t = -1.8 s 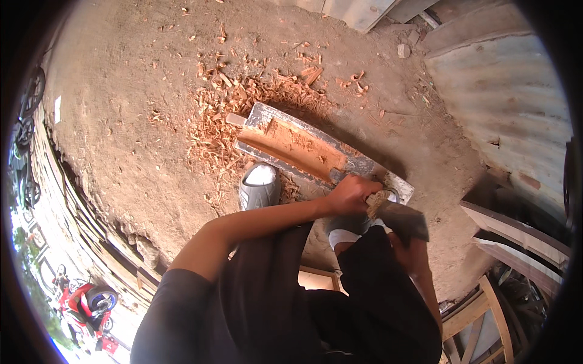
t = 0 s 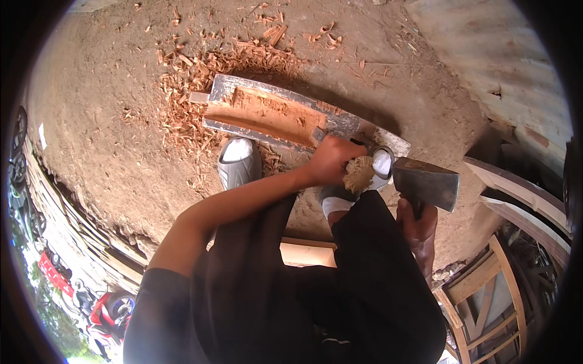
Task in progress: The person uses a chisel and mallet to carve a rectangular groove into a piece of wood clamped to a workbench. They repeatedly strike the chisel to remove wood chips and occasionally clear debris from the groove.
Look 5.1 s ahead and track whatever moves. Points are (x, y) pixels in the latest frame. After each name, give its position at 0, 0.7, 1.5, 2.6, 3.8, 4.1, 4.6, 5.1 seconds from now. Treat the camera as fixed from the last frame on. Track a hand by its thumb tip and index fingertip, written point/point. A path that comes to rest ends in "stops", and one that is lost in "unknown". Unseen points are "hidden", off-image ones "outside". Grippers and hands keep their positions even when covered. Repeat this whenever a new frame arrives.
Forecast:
chisel with frayed wooden handle: (339, 155) (343, 145) (342, 144) (341, 143) (337, 143) (338, 143) (336, 141) (334, 140)
steel hatchet with dark handle: (422, 191) (401, 188) (416, 189) (384, 185) (396, 188) (393, 188) (402, 182) (390, 174)
left hand: (362, 172)/(358, 161) (369, 161)/(360, 150) (359, 157)/(358, 147) (369, 160)/(364, 148) (364, 158)/(358, 146) (364, 159)/(359, 145) (362, 157)/(355, 145) (361, 156)/(354, 144)
right hand: (401, 203)/(405, 186) (387, 193)/(394, 173) (393, 194)/(396, 176) (373, 194)/(381, 180) (382, 185)/(391, 169) (372, 188)/(379, 172) (386, 185)/(393, 171) (380, 184)/(386, 171)

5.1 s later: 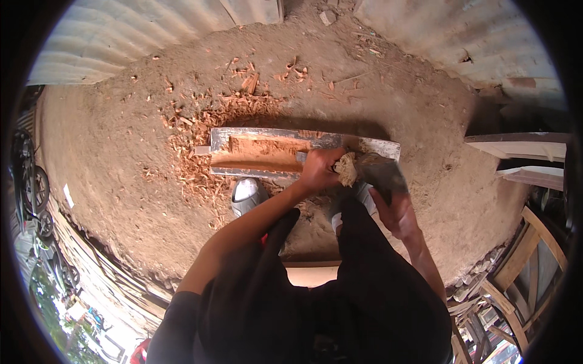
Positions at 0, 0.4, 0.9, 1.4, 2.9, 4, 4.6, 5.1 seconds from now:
chisel with frayed wooden handle: (323, 163) (327, 162) (329, 163) (329, 163) (324, 162) (323, 161) (317, 160) (306, 160)
steel hatchet with dark handle: (382, 179) (399, 178) (384, 177) (396, 183) (394, 174) (378, 177) (376, 173) (370, 169)
left hand: (352, 171)/(343, 162) (348, 169)/(344, 160) (348, 168)/(346, 161) (349, 168)/(346, 160) (342, 168)/(340, 160) (345, 167)/(344, 158) (344, 167)/(339, 155) (332, 168)/(325, 158)
right hand: (374, 191)/(377, 177) (381, 187)/(383, 172) (373, 192)/(375, 185) (374, 186)/(378, 177) (380, 181)/(382, 174) (370, 186)/(375, 181) (367, 183)/(374, 186) (362, 184)/(365, 182)

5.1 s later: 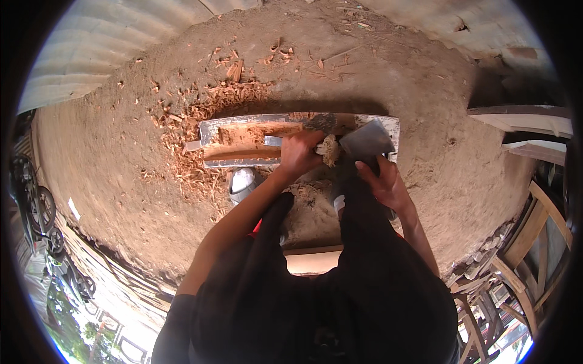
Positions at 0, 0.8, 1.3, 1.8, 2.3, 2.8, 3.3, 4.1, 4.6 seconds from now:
chisel with frayed wooden handle: (301, 146) (327, 149) (326, 145) (324, 143) (328, 140) (324, 141) stops
steel hatchet with dark handle: (369, 150) (388, 149) (407, 155) (404, 147) (399, 150) (400, 136) (388, 151) (400, 142) (389, 145)
left hand: (330, 151)/(321, 142) (349, 155)/(349, 140) (343, 150)/(346, 135) (342, 147)/(347, 119) (344, 144)/(346, 118) (345, 143)/(349, 118) (349, 148)/(347, 138) (350, 144)/(343, 132) (344, 150)/(343, 136)
right hand: (361, 166)/(365, 163) (375, 160)/(377, 166) (392, 163)/(391, 169) (390, 159)/(389, 162) (382, 163)/(383, 166) (386, 152)/(388, 153) (381, 165)/(385, 167) (386, 158)/(389, 163) (380, 159)/(382, 164)

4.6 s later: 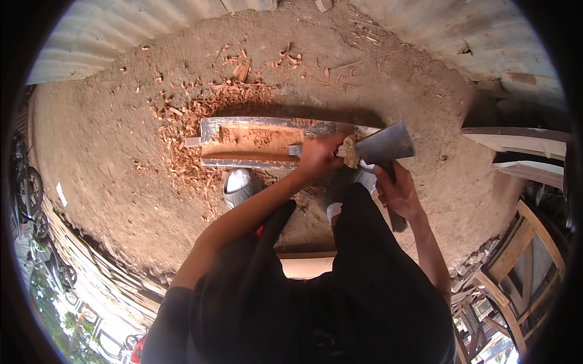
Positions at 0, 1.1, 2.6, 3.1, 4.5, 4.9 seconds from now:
chisel with frayed wooden handle: (322, 151) (322, 152) (319, 152) (318, 151) (310, 167) (313, 163)
steel hatchet with dark handle: (385, 156) (381, 161) (381, 159) (392, 158) (352, 147) (353, 148)
left hand: (341, 157)/(341, 143) (341, 157)/(340, 148) (340, 158)/(339, 147) (338, 157)/(336, 145) (323, 186)/(353, 159) (329, 181)/(356, 159)
right hand: (376, 168)/(377, 173) (372, 170)/(376, 177) (371, 170)/(374, 175) (372, 165)/(372, 170) (402, 153)/(401, 152) outside/(492, 358)

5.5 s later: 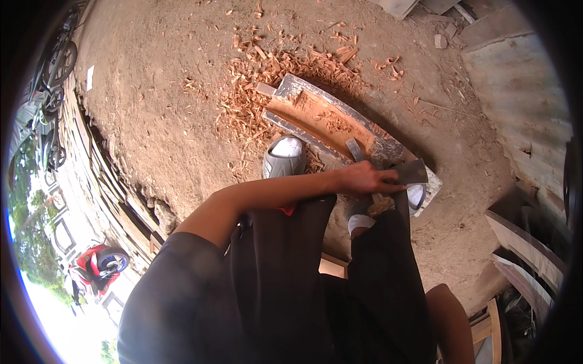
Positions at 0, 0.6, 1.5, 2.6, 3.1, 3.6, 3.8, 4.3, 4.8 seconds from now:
chisel with frayed wooden handle: (366, 171) (365, 168) (369, 162) (314, 126) (314, 133) (294, 119) (298, 126) (317, 132) (314, 141)
left hand: (372, 194)/(405, 188) (372, 194)/(404, 187) (382, 187)/(389, 174) (321, 129)/(321, 123) (319, 135)/(320, 130) (293, 118)/(296, 113) (304, 129)/(306, 123) (318, 126)/(319, 129) (321, 135)/(320, 139)
right hand: outside outside (395, 199)/(390, 198) (395, 199)/(389, 200) (396, 194)/(389, 198) stops

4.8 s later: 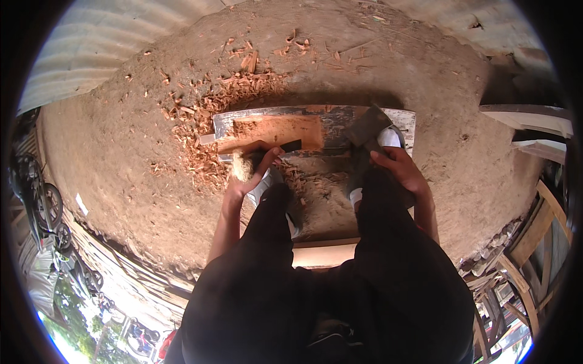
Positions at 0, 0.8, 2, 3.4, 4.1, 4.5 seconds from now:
chisel with frayed wooden handle: (269, 156) (253, 144) (214, 152) (217, 161) (213, 167) (218, 162)
left hand: (271, 147)/(273, 150) (248, 166)/(239, 140) (209, 162)/(201, 158) (212, 166)/(205, 165) (209, 173)/(203, 170) (210, 170)/(205, 167)

